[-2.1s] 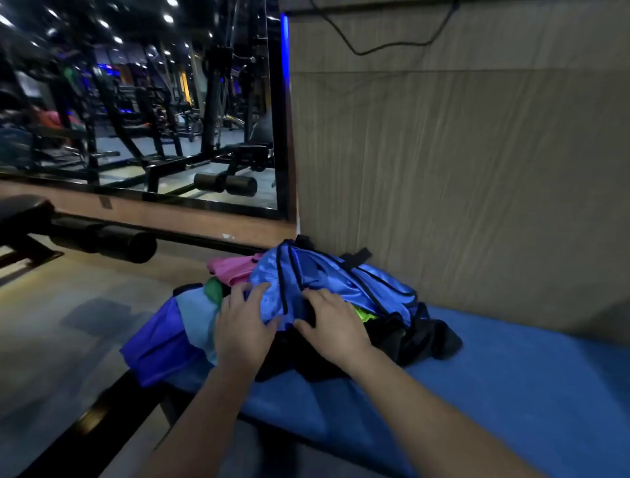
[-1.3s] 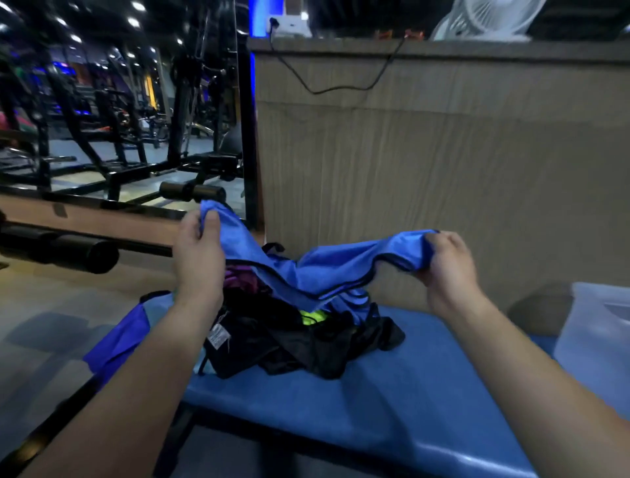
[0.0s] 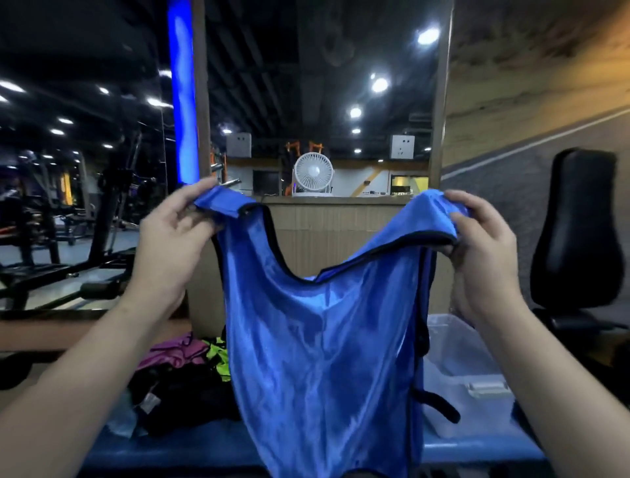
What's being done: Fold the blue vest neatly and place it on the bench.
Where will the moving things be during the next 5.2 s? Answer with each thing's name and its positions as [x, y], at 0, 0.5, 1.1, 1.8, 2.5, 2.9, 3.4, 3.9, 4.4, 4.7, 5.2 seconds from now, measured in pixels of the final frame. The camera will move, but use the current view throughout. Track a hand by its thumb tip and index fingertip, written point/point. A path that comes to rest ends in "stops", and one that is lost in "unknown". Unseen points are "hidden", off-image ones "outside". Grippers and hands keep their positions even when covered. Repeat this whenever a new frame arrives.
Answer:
blue vest with black trim: [325, 360] [315, 382] [304, 387] [307, 402] [302, 403] [311, 395] [326, 351] [320, 352] [319, 348] [316, 335] [314, 341]
left hand: [222, 219]/[218, 179] [225, 254]/[220, 220] [250, 310]/[254, 293] [259, 321]/[252, 330] [302, 307]/[308, 313] [298, 322]/[313, 301] [317, 351]/[318, 333] [292, 348]/[300, 339] [298, 316]/[300, 319] [298, 300]/[293, 304] [291, 323]/[294, 321]
right hand: [450, 218]/[445, 194] [403, 259]/[411, 230] [356, 308]/[358, 297] [354, 324]/[360, 335] [308, 313]/[309, 330] [312, 311]/[309, 309] [329, 246]/[322, 245] [351, 237]/[345, 239] [350, 244]/[345, 245] [347, 236]/[341, 236] [342, 267]/[338, 268]

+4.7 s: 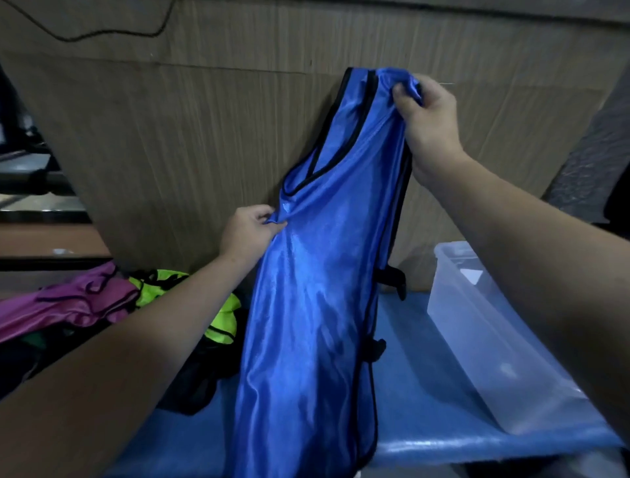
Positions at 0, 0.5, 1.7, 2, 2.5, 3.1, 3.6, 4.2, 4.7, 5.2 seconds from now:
blue vest with black trim: [320, 286] [316, 296] [298, 362] [300, 368] [304, 365] [306, 362] [322, 310] [328, 348] [324, 349] [328, 358]
left hand: [287, 220]/[278, 227] [275, 257]/[281, 254] [249, 324]/[255, 319] [242, 326]/[264, 318] [276, 315]/[258, 294] [281, 298]/[275, 290] [287, 262]/[293, 259] [276, 379]/[287, 376] [317, 328]/[313, 299] [313, 336]/[297, 325]
right hand: [397, 88]/[384, 87] [379, 160]/[369, 162] [325, 407]/[313, 402] [306, 450]/[301, 413] [323, 317]/[339, 297] [335, 310]/[340, 295] [356, 262]/[355, 254] [359, 385]/[351, 370] [335, 334]/[343, 304] [339, 351]/[347, 320]

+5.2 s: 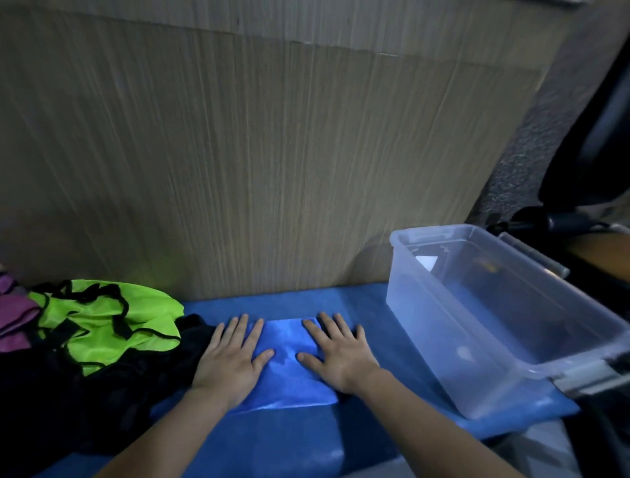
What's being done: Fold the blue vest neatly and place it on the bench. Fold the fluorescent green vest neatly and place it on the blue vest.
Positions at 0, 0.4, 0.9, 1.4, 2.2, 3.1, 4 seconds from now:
blue vest with black trim: [285, 365] [329, 408] [337, 417] [336, 404] [338, 392] [349, 390] [349, 390]
left hand: [268, 341]/[253, 329] [304, 378]/[286, 366] [322, 400]/[308, 373] [324, 398]/[310, 370] [332, 384]/[320, 371] [149, 375]/[153, 348] [66, 336]/[80, 306]
right hand: [299, 353]/[308, 318] [343, 397]/[341, 352] [345, 420]/[352, 382] [344, 402]/[352, 384] [352, 382]/[351, 336] [174, 388]/[190, 344] [112, 339]/[132, 320]

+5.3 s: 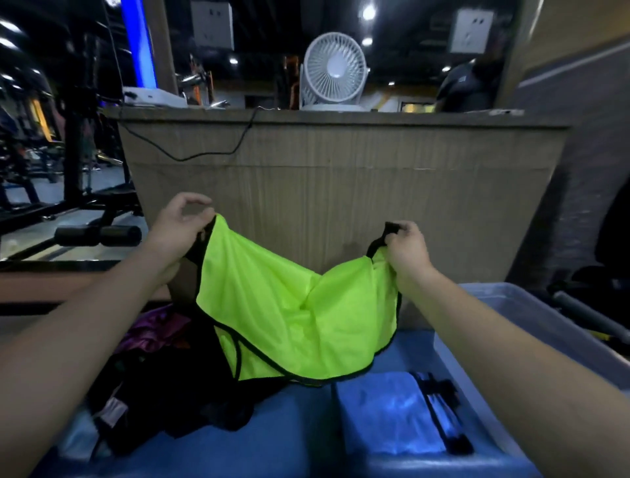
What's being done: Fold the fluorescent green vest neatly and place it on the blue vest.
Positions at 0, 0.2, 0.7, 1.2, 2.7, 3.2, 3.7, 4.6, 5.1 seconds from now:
fluorescent green vest: [300, 315] [318, 331] [329, 307] [299, 292] [329, 350] [316, 376] [291, 325] [304, 349] [320, 332]
left hand: [214, 208]/[214, 203] [266, 268]/[278, 250] [324, 237]/[335, 230] [278, 179]/[295, 168] unknown
right hand: [390, 236]/[386, 226] [382, 249]/[378, 239] [342, 224]/[347, 201] [336, 293]/[350, 246] [367, 231]/[362, 234] [349, 268]/[349, 239] [324, 356]/[318, 311] [400, 245]/[405, 245] [433, 194]/[427, 190]

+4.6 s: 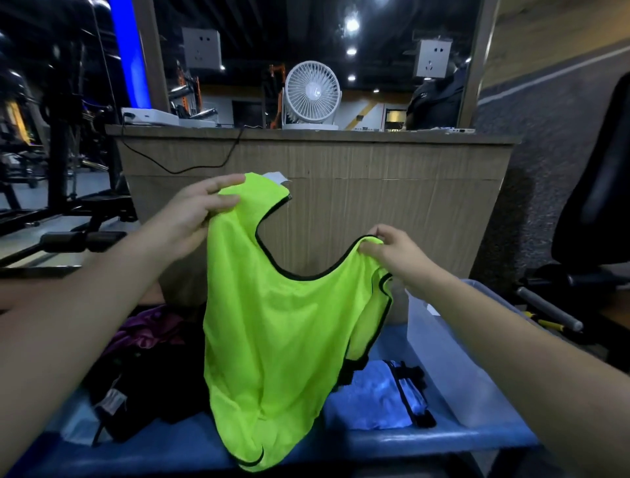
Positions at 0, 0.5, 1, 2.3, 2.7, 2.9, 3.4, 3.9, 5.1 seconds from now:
fluorescent green vest: [281, 335] [295, 321] [309, 281] [314, 299] [309, 290] [309, 282] [342, 280] [338, 290] [313, 318]
left hand: [236, 203]/[246, 181] [227, 191]/[225, 178] [261, 72]/[258, 70] [318, 157]/[312, 124] [296, 144]/[297, 107] [301, 135]/[303, 90] [323, 331]/[320, 299] [327, 398]/[324, 384] [285, 326]/[292, 328]
right hand: [361, 247]/[365, 247] [386, 205]/[381, 201] [341, 89]/[336, 81] [338, 149]/[307, 136] [306, 151]/[319, 127] [306, 144]/[302, 138] [322, 96]/[314, 99] [336, 134]/[319, 122] [363, 226]/[357, 229]

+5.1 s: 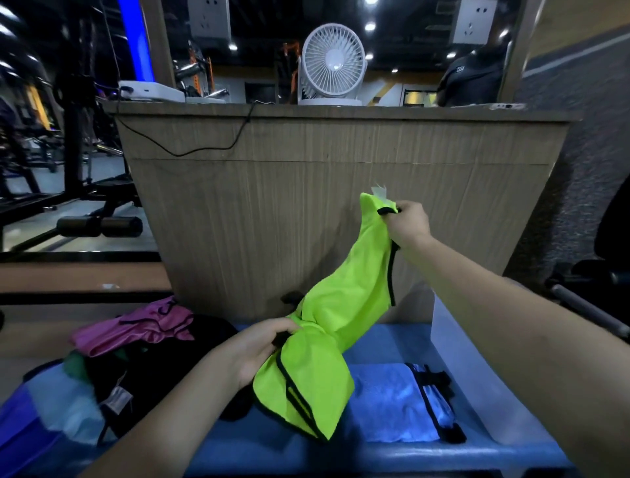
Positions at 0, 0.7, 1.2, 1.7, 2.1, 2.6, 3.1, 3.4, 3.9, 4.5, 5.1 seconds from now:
fluorescent green vest: [330, 320] [306, 321] [328, 316] [347, 331] [325, 329] [307, 354] [314, 371] [318, 385] [275, 409] [269, 402] [312, 406]
left hand: [299, 328]/[307, 331] [300, 286]/[311, 283] [296, 308]/[294, 296] [308, 352]/[323, 360] [278, 311]/[283, 304] [260, 314]/[262, 307] [252, 357]/[249, 338] [249, 355]/[249, 333] [287, 335]/[313, 319] [283, 327]/[310, 309] [250, 355]/[253, 338]
right hand: [387, 218]/[380, 221] [312, 313]/[304, 292] [353, 277]/[347, 270] [376, 273]/[368, 259] [382, 295]/[376, 280] [374, 314]/[357, 299] [367, 329]/[365, 326] [371, 325]/[369, 322] [318, 434]/[308, 385] [327, 403]/[317, 390] [364, 377]/[356, 370]

